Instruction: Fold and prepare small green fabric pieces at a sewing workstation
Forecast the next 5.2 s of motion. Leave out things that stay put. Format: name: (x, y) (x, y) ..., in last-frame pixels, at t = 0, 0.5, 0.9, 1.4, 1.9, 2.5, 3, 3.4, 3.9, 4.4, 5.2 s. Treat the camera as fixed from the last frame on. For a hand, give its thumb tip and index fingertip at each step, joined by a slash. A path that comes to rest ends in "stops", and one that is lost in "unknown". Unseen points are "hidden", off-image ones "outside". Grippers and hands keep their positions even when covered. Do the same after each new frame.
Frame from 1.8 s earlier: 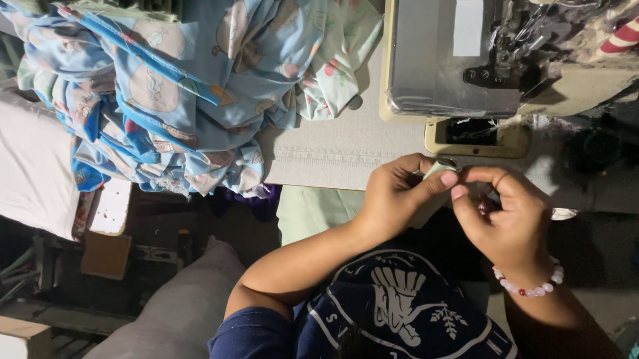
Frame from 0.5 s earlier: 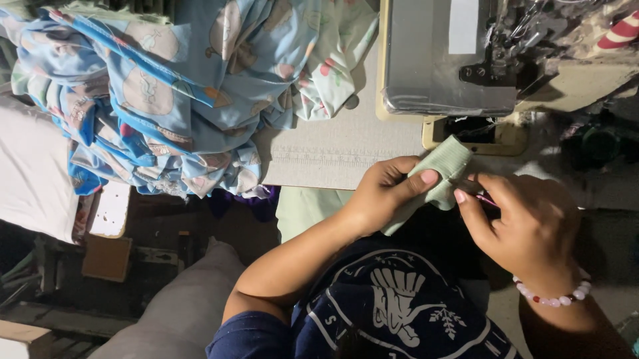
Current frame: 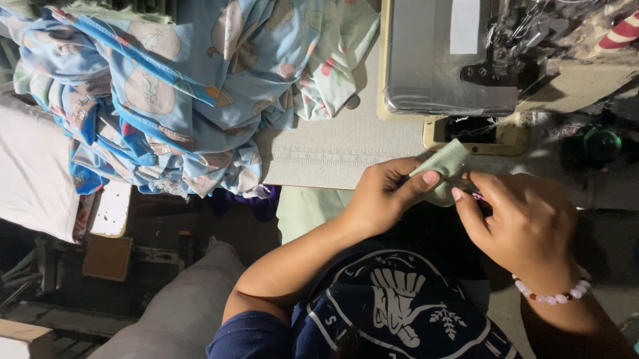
light green fabric piece: (439, 170) (460, 200) (443, 177) (453, 167) (455, 175) (443, 176) (450, 171) (459, 180) (434, 187) (432, 183) (440, 180)
small thread snips: (471, 190) (500, 214) (523, 205) (486, 210) (525, 213) (517, 191) (499, 210) (492, 205) (472, 197) (464, 194) (465, 195)
left hand: (435, 175)/(418, 194) (462, 195)/(458, 206) (442, 167)/(428, 189) (450, 178)/(436, 193) (448, 179)/(441, 192) (438, 169)/(424, 189) (448, 179)/(428, 198) (451, 184)/(441, 193) (442, 169)/(433, 185) (441, 172)/(422, 191) (445, 175)/(427, 194)
right hand: (463, 186)/(473, 179) (472, 215)/(488, 209) (487, 194)/(488, 183) (472, 178)/(467, 179) (488, 205)/(493, 216) (488, 194)/(505, 167) (472, 191)/(471, 176) (473, 198)/(468, 203) (458, 201)/(476, 191) (455, 196)/(473, 191) (453, 200)/(472, 195)

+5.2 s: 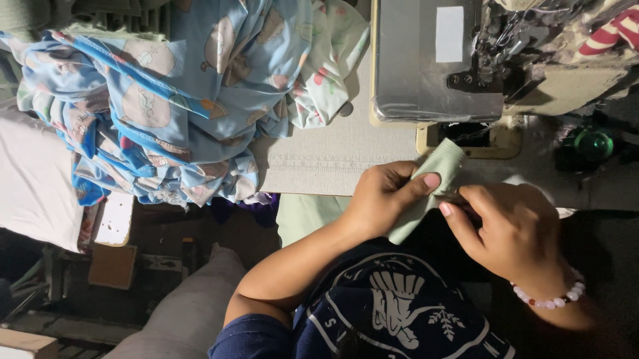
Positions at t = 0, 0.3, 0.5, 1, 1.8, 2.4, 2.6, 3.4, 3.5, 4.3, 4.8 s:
light green fabric piece: (431, 185) (446, 212) (429, 190) (431, 189) (456, 201) (444, 184) (441, 186) (448, 189) (450, 191) (447, 175) (449, 194)
small thread snips: (457, 199) (477, 228) (521, 288) (483, 207) (481, 212) (479, 217) (470, 210) (466, 206) (465, 206) hidden hidden
left hand: (436, 180)/(419, 199) (452, 197)/(440, 213) (428, 154)/(410, 175) (446, 179)/(430, 190) (452, 217)/(438, 209) (444, 181)/(434, 192) (445, 182)/(445, 185) (451, 185)/(446, 193) (450, 185)/(441, 198) (452, 179)/(424, 193) (460, 186)/(426, 198)
right hand: (445, 204)/(465, 198) (452, 230)/(464, 223) (486, 274)/(514, 263) (453, 198)/(452, 195) (490, 191)/(506, 148) (463, 216)/(466, 207) (458, 215)/(466, 205) (458, 211)/(465, 210) (455, 211)/(463, 213) (457, 215)/(455, 201) (470, 217)/(465, 216)

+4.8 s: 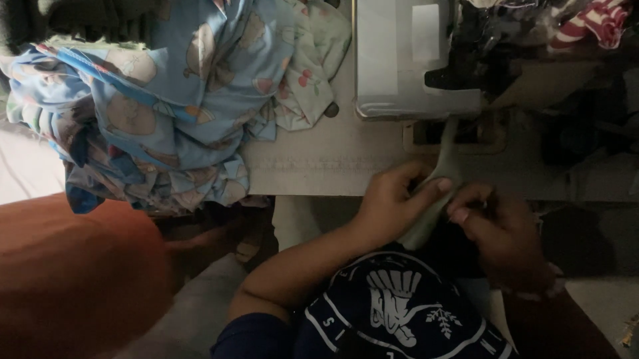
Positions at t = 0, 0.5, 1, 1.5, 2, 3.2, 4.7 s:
light green fabric piece: (436, 191) (438, 205) (420, 234) (459, 217) (456, 207) (427, 185) (419, 199)
small thread snips: hidden hidden (616, 187) (566, 192) (523, 197) (452, 200) (494, 205)
left hand: (446, 183)/(413, 197) (451, 200)/(436, 213) (445, 211)/(429, 221) (424, 231)/(430, 219) (426, 224)/(444, 201) (423, 186)/(402, 208) (428, 192)/(417, 203)
right hand: (459, 214)/(454, 213) (457, 239)/(453, 246) (582, 188)/(570, 198) (492, 198)/(489, 191) (482, 209)/(470, 191) (441, 208)/(453, 199) (465, 207)/(455, 170)

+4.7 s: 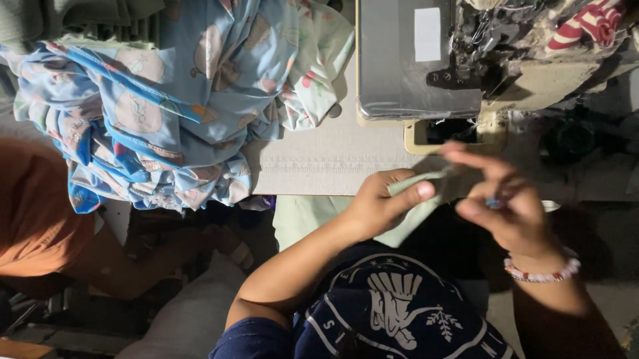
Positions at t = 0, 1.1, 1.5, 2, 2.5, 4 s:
light green fabric piece: (419, 197) (415, 193) (417, 192) (429, 197) (419, 186) (442, 228)
small thread snips: (493, 202) (452, 200) (449, 195) (460, 204) (471, 212) (528, 192)
left hand: (429, 190)/(418, 202) (419, 178)/(397, 201) (418, 177)/(412, 195) (430, 177)/(423, 194) (435, 186)/(418, 208) (396, 220)/(391, 201)
right hand: (465, 204)/(454, 169) (445, 206)/(456, 197) (442, 200)/(452, 193) (454, 241)/(462, 247) (442, 201)/(446, 197) (484, 204)/(485, 192)

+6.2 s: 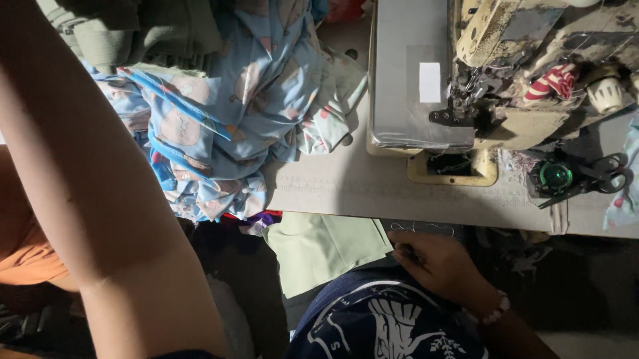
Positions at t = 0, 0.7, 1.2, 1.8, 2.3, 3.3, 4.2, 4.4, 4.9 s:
light green fabric piece: (329, 249) (405, 215) (412, 233) (433, 237) (407, 221) (411, 217) (412, 216) (415, 222) (421, 223)
small thread snips: (411, 254) (488, 208) (461, 236) (485, 222) (435, 231) stops
right hand: (397, 259)/(393, 239) (451, 215)/(466, 224) (433, 255)/(436, 245) (450, 228)/(441, 220) (429, 237)/(438, 230) (428, 235)/(439, 230) (428, 237)/(439, 233) (425, 237)/(434, 230) (426, 238)/(433, 229)

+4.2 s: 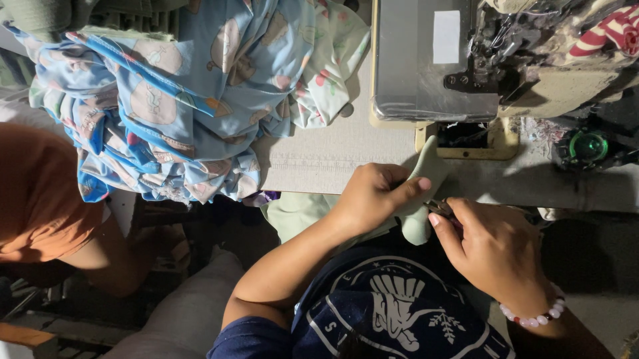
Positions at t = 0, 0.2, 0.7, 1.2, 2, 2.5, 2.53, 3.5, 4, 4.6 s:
light green fabric piece: (419, 195) (423, 202) (429, 202) (430, 202) (421, 202) (404, 237) (404, 241) (412, 205) (420, 205) (424, 219)
small thread snips: (441, 208) (438, 208) (439, 211) (448, 210) (509, 198) (443, 237) (437, 241) (487, 215) (456, 205) (472, 230)
left hand: (426, 184)/(391, 200) (430, 185)/(397, 203) (437, 194)/(428, 201) (441, 188)/(412, 206) (420, 204)/(423, 198) (409, 225)/(412, 218) (404, 235)/(409, 226) (420, 191)/(411, 204) (426, 192)/(410, 211) (437, 197)/(427, 210)
right hand: (437, 217)/(449, 212) (433, 218)/(443, 209) (434, 218)/(442, 208) (441, 218)/(449, 208) (477, 210)/(496, 207) (431, 245)/(422, 231) (429, 250)/(419, 233) (471, 213)/(484, 185) (452, 211)/(466, 202) (452, 230)/(459, 219)

